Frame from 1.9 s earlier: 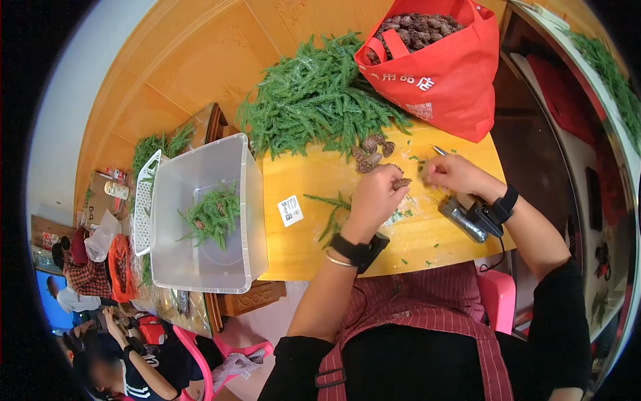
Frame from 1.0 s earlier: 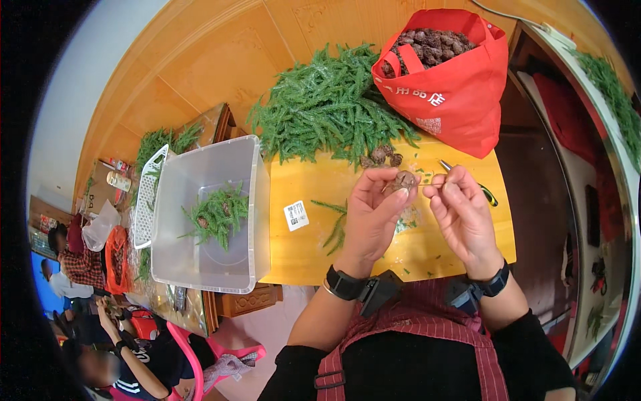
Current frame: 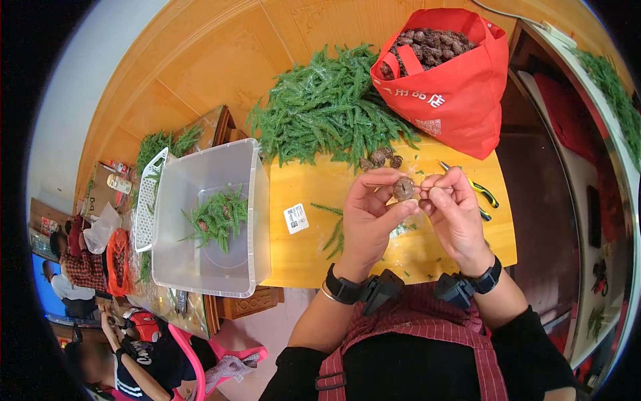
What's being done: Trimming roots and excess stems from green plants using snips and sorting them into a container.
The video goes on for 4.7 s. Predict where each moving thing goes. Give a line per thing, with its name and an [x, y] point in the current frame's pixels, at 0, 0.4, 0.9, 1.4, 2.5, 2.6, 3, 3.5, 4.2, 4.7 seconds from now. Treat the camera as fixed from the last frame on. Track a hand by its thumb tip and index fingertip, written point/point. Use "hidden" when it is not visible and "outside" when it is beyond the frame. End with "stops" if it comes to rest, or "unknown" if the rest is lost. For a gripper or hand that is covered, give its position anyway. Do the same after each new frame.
small brown pine cone: [404, 188] [407, 192] [412, 199] [411, 203] [407, 200] [410, 202] [414, 216] stops
short thin wire: [418, 187] [425, 191] [428, 193] [426, 192] [418, 194] [418, 195] [411, 205] [419, 202] [426, 203] [425, 203]
left hand: [411, 207]/[395, 179] [413, 210]/[396, 181] [396, 196]/[399, 187] [390, 193]/[396, 189] [400, 201]/[406, 187] [403, 204]/[409, 189] [409, 217]/[422, 202] [413, 220]/[426, 210] [416, 224]/[422, 206] [415, 221]/[422, 203]
right hand: [436, 190]/[442, 187] [437, 194]/[443, 191] [435, 196]/[442, 190] [434, 194]/[435, 187] [425, 202]/[429, 195] [426, 201]/[429, 193] [427, 215]/[403, 192] [429, 212]/[417, 206] [431, 211]/[429, 208] [427, 212]/[435, 205]

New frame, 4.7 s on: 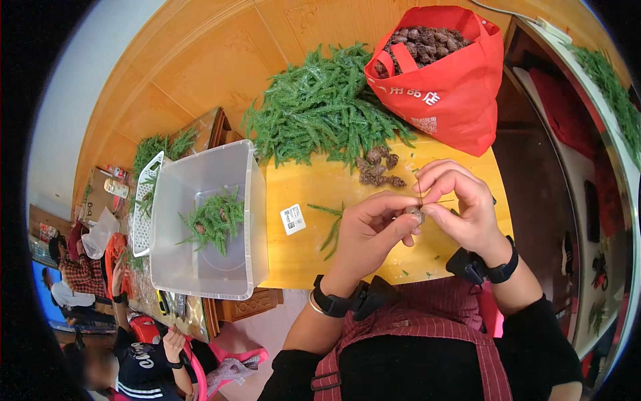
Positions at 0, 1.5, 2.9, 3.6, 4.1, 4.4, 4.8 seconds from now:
small brown pine cone: [413, 215] [415, 206] [401, 196] [408, 199] [406, 195] [401, 189] [394, 191]
short thin wire: [422, 202] [428, 197] [412, 185] [413, 185] [411, 183] [409, 177] [401, 177]
yellow and black needle-nose pliers: [471, 182] [471, 182] [475, 189] [467, 211] [467, 212] [462, 211] [474, 181]
left hand: [412, 220]/[418, 202] [417, 211]/[415, 200] [399, 204]/[391, 189] [395, 202]/[395, 190] [403, 205]/[397, 196] [402, 199]/[398, 194] [390, 196]/[379, 175]
right hand: [424, 210]/[431, 204] [430, 201]/[438, 196] [483, 205]/[486, 209] [475, 245]/[486, 231] [472, 240]/[491, 233] [473, 245]/[484, 235] [485, 201]/[489, 197]

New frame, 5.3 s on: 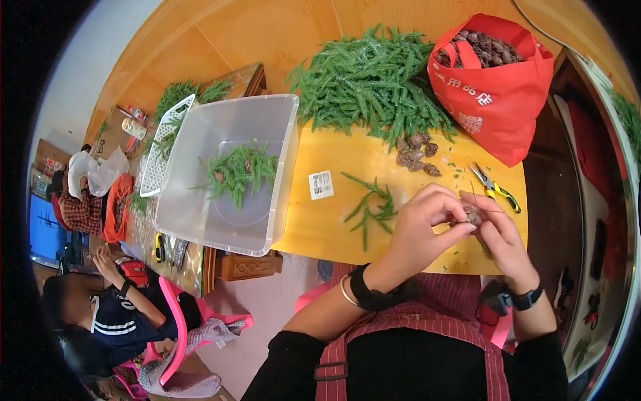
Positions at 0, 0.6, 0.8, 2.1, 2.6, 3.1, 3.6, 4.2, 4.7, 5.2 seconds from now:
small brown pine cone: [471, 217] [464, 216] [462, 218] [473, 217] [469, 211] [457, 206] [461, 204] [463, 201] [465, 204] hidden
short thin wire: [476, 205] [471, 192] [471, 192] [468, 195] [460, 194] [451, 190] hidden hidden hidden hidden
green fir sprig: [374, 206] [390, 212] [418, 186] [457, 177] [464, 179] [464, 176] [470, 182] [472, 183] [473, 184] [477, 195]
left hand: [462, 227]/[463, 217] [375, 199]/[379, 189] [393, 180]/[393, 171] [440, 182]/[439, 170] [436, 177]/[441, 169] [442, 180]/[438, 168] [447, 188]/[446, 182] [449, 188]/[448, 183] [455, 209]/[449, 190] [454, 213]/[454, 200]
right hand: [477, 223]/[466, 197] [474, 207]/[458, 203] [472, 214]/[456, 209] [481, 218]/[474, 198] [467, 219]/[469, 200] [462, 221]/[467, 202] [460, 215]/[469, 199] [458, 214]/[474, 196] [459, 214]/[486, 203] [465, 233]/[497, 208]

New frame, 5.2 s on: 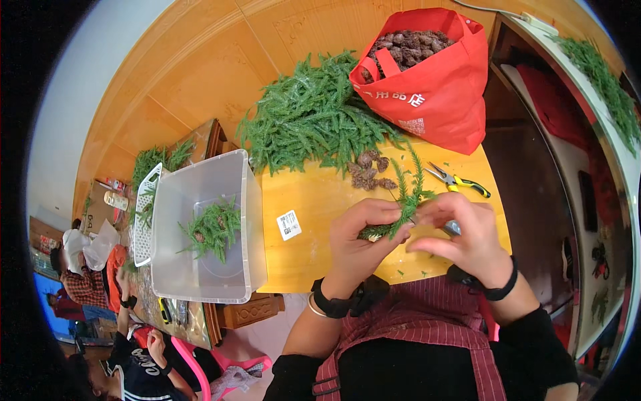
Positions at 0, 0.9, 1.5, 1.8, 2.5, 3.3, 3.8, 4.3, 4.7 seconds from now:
yellow and black needle-nose pliers: [453, 181] [453, 181] [453, 181] [453, 181] [453, 181] [453, 181] [458, 185] [483, 227] [481, 226]
green fir sprig: [406, 209] [419, 231] [407, 200] [401, 188] [407, 228] [404, 223] [412, 229] stops
left hand: [403, 225]/[396, 215] [417, 252]/[412, 240] [416, 222]/[409, 213] [414, 214]/[410, 204] [407, 240]/[399, 228] [407, 233]/[398, 223] [409, 244]/[402, 226] [410, 248]/[404, 228] [407, 251]/[401, 231]
right hand: [415, 243]/[441, 210] [425, 244]/[427, 227] [425, 208]/[434, 207] [416, 196]/[429, 198] [441, 205]/[442, 178] [451, 190]/[453, 174] [476, 200]/[479, 195] [498, 252]/[502, 242] [498, 253]/[508, 237]

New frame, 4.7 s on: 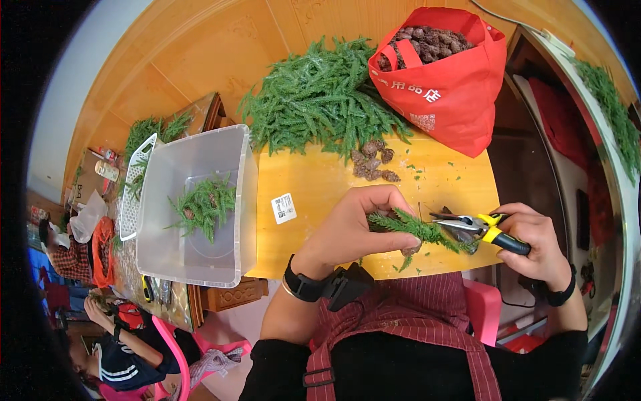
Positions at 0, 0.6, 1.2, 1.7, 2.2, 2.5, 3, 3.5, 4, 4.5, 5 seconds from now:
short thin wire: [421, 214] hidden hidden [433, 190] hidden hidden hidden hidden hidden hidden hidden
yellow and black needle-nose pliers: [485, 230] [483, 230] [481, 224] [487, 225] [493, 219] [493, 219] [492, 215] [483, 217] [504, 206] [483, 220] [481, 219]
green fir sprig: [417, 229] [417, 226] [419, 200] [423, 209] [422, 198] [419, 192] [419, 193] [400, 169] [405, 196] [420, 221] [419, 220]
left hand: [413, 248]/[408, 226] [418, 245]/[411, 228] [423, 212]/[408, 205] [433, 224]/[430, 196] [425, 215]/[421, 202] [420, 211]/[417, 199] [422, 209]/[416, 199] [410, 195]/[413, 189] [400, 204]/[393, 192] [413, 232]/[402, 212] [415, 232]/[404, 213]
right hand: [499, 258]/[509, 244] [495, 256]/[510, 243] [486, 252]/[506, 248] [492, 254]/[505, 245] [499, 254]/[511, 242] [498, 252]/[511, 241] [493, 249]/[510, 237] [490, 249]/[509, 246] [514, 248]/[506, 230] [498, 259]/[497, 241] [492, 256]/[497, 239]

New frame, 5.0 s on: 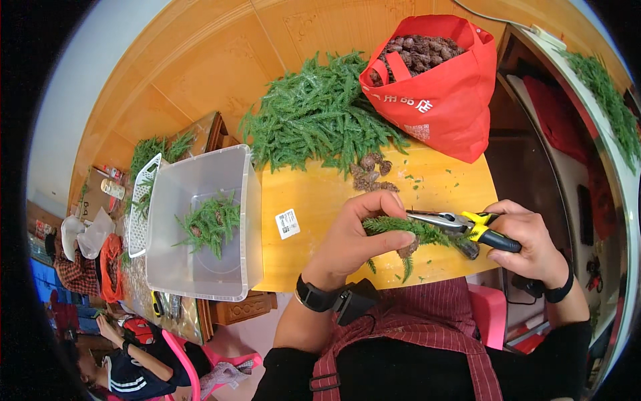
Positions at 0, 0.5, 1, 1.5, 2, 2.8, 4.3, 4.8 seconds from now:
green fir sprig: [413, 231] [404, 190] [412, 236] [410, 238] [403, 212] [409, 237] [404, 233] [398, 219]
left hand: [410, 241]/[398, 225] [406, 217]/[403, 210] [406, 247]/[403, 228] [405, 250]/[397, 234] [397, 223]/[395, 207] [401, 247]/[408, 225] [403, 240]/[407, 221] [408, 237]/[413, 219]
right hand: [489, 261]/[493, 244] [490, 259]/[505, 250] [495, 262]/[502, 242] [488, 259]/[499, 244] [490, 257]/[493, 239] [487, 259]/[492, 244] [484, 265]/[487, 246] [486, 257]/[494, 243]

